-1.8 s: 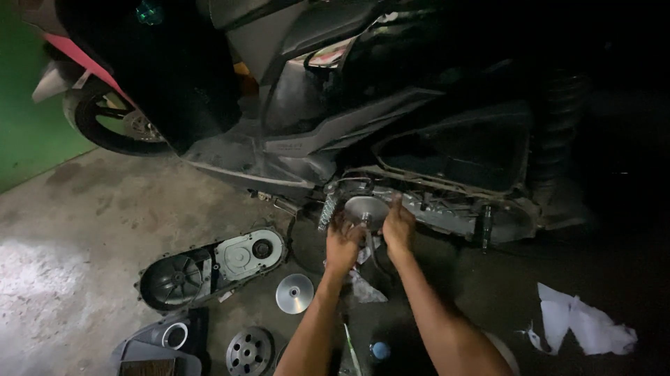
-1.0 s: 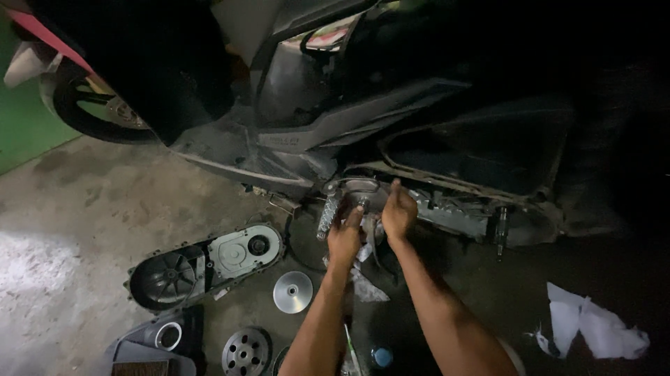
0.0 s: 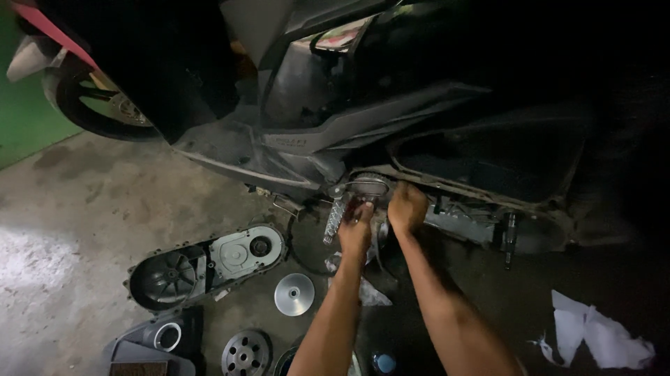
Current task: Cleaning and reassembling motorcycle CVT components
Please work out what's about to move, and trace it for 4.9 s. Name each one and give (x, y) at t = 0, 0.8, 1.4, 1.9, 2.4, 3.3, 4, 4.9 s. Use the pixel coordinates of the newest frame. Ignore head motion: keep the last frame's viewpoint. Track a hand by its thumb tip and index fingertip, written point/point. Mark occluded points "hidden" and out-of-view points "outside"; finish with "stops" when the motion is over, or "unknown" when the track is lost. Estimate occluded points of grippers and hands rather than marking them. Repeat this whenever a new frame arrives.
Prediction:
left hand: (373, 200)/(366, 201) (376, 204)/(374, 205) (380, 194)/(378, 198) (382, 190)/(378, 197) (391, 182)/(377, 182) (393, 185)/(374, 180) (390, 183)/(380, 186) (400, 189)/(382, 183)
right hand: (406, 186)/(395, 201) (400, 181)/(389, 192) (401, 198)/(402, 184) (403, 201)/(400, 187) (409, 200)/(406, 187) (412, 220)/(412, 205) (416, 231)/(418, 220) (414, 251)/(409, 245)

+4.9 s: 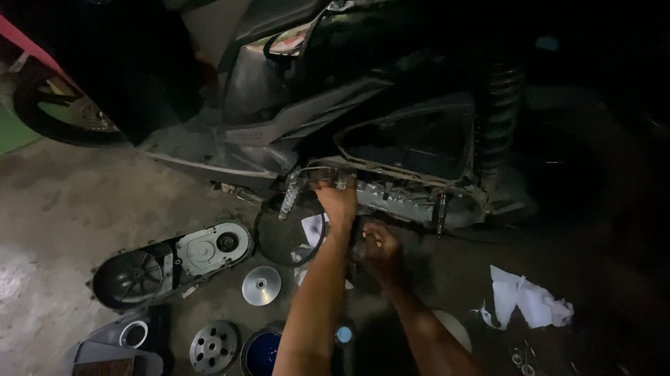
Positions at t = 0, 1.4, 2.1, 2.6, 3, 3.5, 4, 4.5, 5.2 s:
right hand: (369, 231)/(364, 227) (390, 205)/(404, 181) (385, 214)/(403, 184) (376, 240)/(394, 203) (377, 240)/(396, 203) (375, 240)/(396, 203) (376, 241)/(396, 205) (371, 240)/(396, 205) (370, 240)/(395, 204)

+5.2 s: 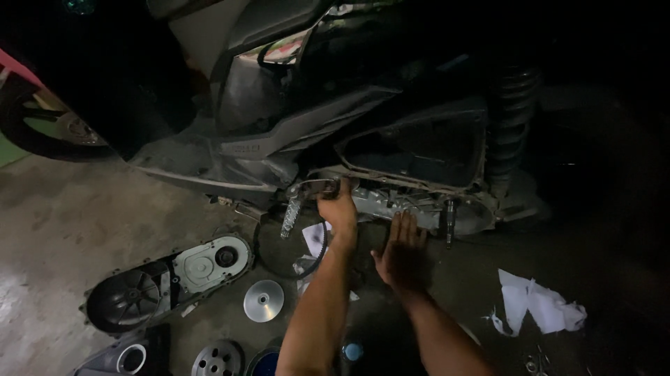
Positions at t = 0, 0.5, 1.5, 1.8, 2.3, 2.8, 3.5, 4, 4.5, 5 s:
left hand: (346, 181)/(336, 184) (351, 185)/(332, 182) (349, 184)/(339, 183) (341, 184)/(339, 179) (355, 191)/(337, 174) (342, 185)/(334, 187) (342, 191)/(340, 195) (342, 191)/(340, 201) (343, 193)/(343, 198) (341, 183)/(345, 193)

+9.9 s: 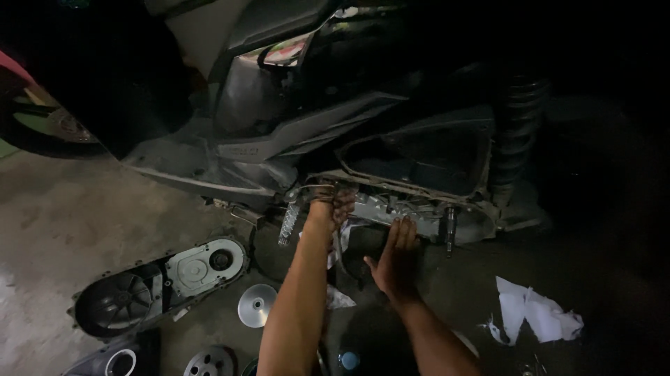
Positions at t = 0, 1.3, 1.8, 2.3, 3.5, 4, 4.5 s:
left hand: (339, 187)/(343, 197) (338, 190)/(346, 194) (348, 195)/(338, 183) (354, 192)/(337, 180) (355, 197)/(337, 180) (346, 185)/(338, 183) (350, 186)/(330, 184)

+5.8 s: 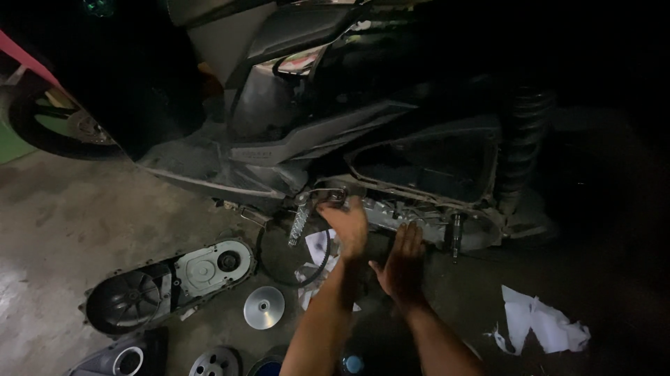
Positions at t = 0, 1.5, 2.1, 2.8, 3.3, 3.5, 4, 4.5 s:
left hand: (356, 195)/(329, 194) (341, 199)/(343, 199) (348, 196)/(344, 197) (362, 200)/(341, 187) (359, 191)/(342, 182) (358, 196)/(344, 186) (358, 197)/(344, 186) (355, 200)/(345, 190)

